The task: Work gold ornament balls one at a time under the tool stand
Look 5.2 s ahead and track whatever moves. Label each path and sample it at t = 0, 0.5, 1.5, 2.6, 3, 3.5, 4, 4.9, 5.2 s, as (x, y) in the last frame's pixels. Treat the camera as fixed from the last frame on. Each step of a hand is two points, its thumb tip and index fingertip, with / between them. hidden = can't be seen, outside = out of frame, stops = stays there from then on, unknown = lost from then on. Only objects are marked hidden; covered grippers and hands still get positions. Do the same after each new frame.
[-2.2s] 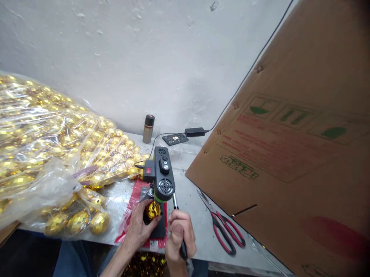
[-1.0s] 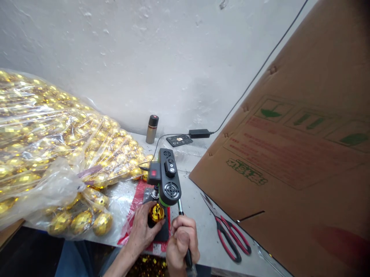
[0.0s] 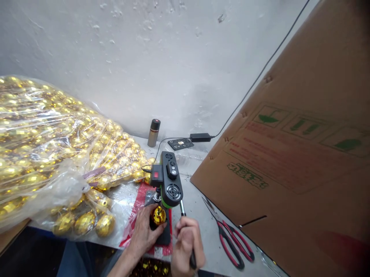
gold faceted ornament ball: (159, 215) (155, 262) hidden hidden hidden hidden hidden hidden hidden
gold faceted ornament ball: hidden hidden (118, 191) (142, 199) (153, 211) (158, 214) (159, 215) stops
drill press lever with black grip: (188, 239) (188, 234) (188, 233) (189, 230) (189, 231) (190, 234) (188, 235) (188, 239) (188, 240)
left hand: (160, 221)/(157, 206) (141, 242)/(133, 217) (119, 210)/(120, 201) (142, 196)/(143, 189) (155, 215)/(152, 200) (160, 220)/(158, 204) (161, 222)/(159, 207) stops
right hand: (186, 227)/(174, 235) (185, 224)/(176, 235) (186, 223)/(176, 231) (186, 219)/(175, 224) (187, 221)/(175, 229) (187, 223)/(175, 229) (184, 230)/(174, 238) stops

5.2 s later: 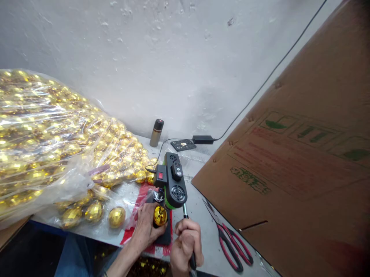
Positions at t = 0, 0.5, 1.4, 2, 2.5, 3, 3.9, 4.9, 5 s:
gold faceted ornament ball: (140, 176) (140, 176) (146, 196) (156, 214) (159, 216) (159, 216) (160, 216) (161, 247) (161, 260)
drill press lever with black grip: (190, 242) (202, 230) (196, 234) (198, 233) (190, 237) (189, 240) (184, 237) (194, 231) (194, 231)
left hand: (161, 223)/(160, 207) (160, 234)/(159, 211) (150, 194)/(148, 187) (156, 219)/(156, 203) (159, 222)/(158, 210) (159, 223)/(158, 211) (159, 223)/(158, 210) (143, 196)/(142, 184) (138, 181)/(137, 175)
right hand: (186, 233)/(176, 241) (195, 216)/(185, 227) (195, 219)/(181, 227) (195, 217)/(181, 225) (188, 229)/(177, 239) (186, 233)/(174, 238) (181, 237)/(170, 241) (192, 216)/(181, 229) (192, 216)/(181, 229)

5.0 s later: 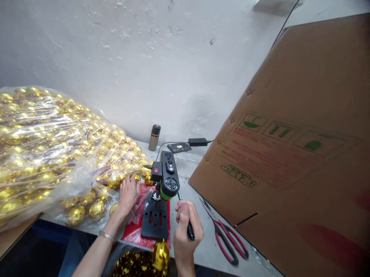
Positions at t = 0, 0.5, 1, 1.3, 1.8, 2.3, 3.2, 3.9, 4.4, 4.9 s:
gold faceted ornament ball: (135, 179) (136, 191) (142, 198) (148, 205) (156, 213) (157, 212) (158, 214) stops
drill press lever with black grip: (186, 217) (185, 218) (184, 217) (185, 217) (186, 217) (186, 219) (183, 226) (184, 229) stops
left hand: (137, 183)/(137, 177) (144, 192)/(142, 189) (149, 194)/(146, 194) (151, 203)/(149, 196) (158, 220)/(158, 204) (159, 219)/(158, 205) (159, 222)/(159, 208) stops
right hand: (183, 205)/(174, 216) (183, 206)/(173, 217) (183, 206)/(174, 218) (184, 205)/(175, 218) (184, 206)/(174, 215) (184, 207)/(174, 215) (182, 219)/(172, 230) (181, 223)/(171, 229) (182, 223)/(171, 230) (181, 223)/(172, 232)

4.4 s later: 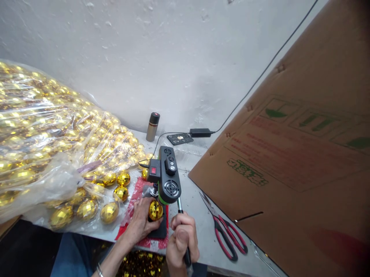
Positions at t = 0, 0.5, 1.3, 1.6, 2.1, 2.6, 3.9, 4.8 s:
gold faceted ornament ball: (156, 211) (156, 211) (156, 211) (152, 235) hidden hidden hidden hidden
gold faceted ornament ball: (121, 194) (121, 194) (121, 194) (121, 194) (130, 199) (150, 208) (155, 210) (155, 210)
drill press lever with black grip: (184, 235) (184, 235) (191, 227) (187, 230) (186, 230) (189, 228) (184, 233) (184, 235)
left hand: (157, 219)/(156, 203) (157, 218)/(156, 204) (156, 221)/(156, 204) (142, 221)/(138, 196) (135, 199)/(132, 192) (150, 214)/(149, 198) (154, 219)/(155, 202) (154, 220)/(155, 201)
right hand: (182, 229)/(170, 235) (181, 228)/(170, 237) (185, 215)/(174, 227) (185, 218)/(175, 233) (185, 219)/(175, 234) (185, 215)/(173, 224) (182, 228)/(169, 235) (180, 228)/(170, 236)

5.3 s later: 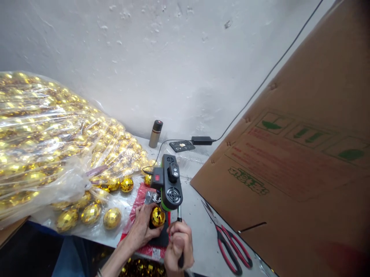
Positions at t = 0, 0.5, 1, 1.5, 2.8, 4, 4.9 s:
gold faceted ornament ball: (127, 184) (127, 184) (128, 184) (142, 201) (158, 217) stops
drill press lever with black grip: (180, 237) (196, 234) (191, 235) (194, 232) (191, 236) (186, 242) (176, 234)
left hand: (157, 226)/(159, 207) (157, 229)/(158, 209) (131, 188)/(128, 180) (145, 199)/(143, 190) (161, 223)/(160, 210) stops
right hand: (181, 237)/(170, 244) (189, 223)/(179, 235) (187, 223)/(177, 237) (191, 218)/(180, 233) (188, 225)/(178, 237) (185, 236)/(172, 241) (174, 237)/(166, 240)

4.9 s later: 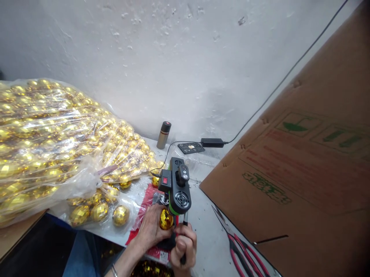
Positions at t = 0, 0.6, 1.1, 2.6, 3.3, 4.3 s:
gold faceted ornament ball: (166, 219) (159, 238) hidden hidden hidden hidden
gold faceted ornament ball: (125, 182) (125, 182) (136, 183) (165, 218) stops
drill press lever with black grip: (184, 239) (204, 239) (201, 240) (196, 243) (197, 247) (196, 247)
left hand: (170, 228)/(167, 214) (145, 203)/(143, 194) (142, 184)/(137, 179) (166, 227)/(165, 210) stops
right hand: (183, 241)/(174, 244) (200, 223)/(189, 236) (197, 226)/(187, 238) (193, 236)/(182, 246) (194, 238)/(182, 249) (193, 241)/(181, 250)

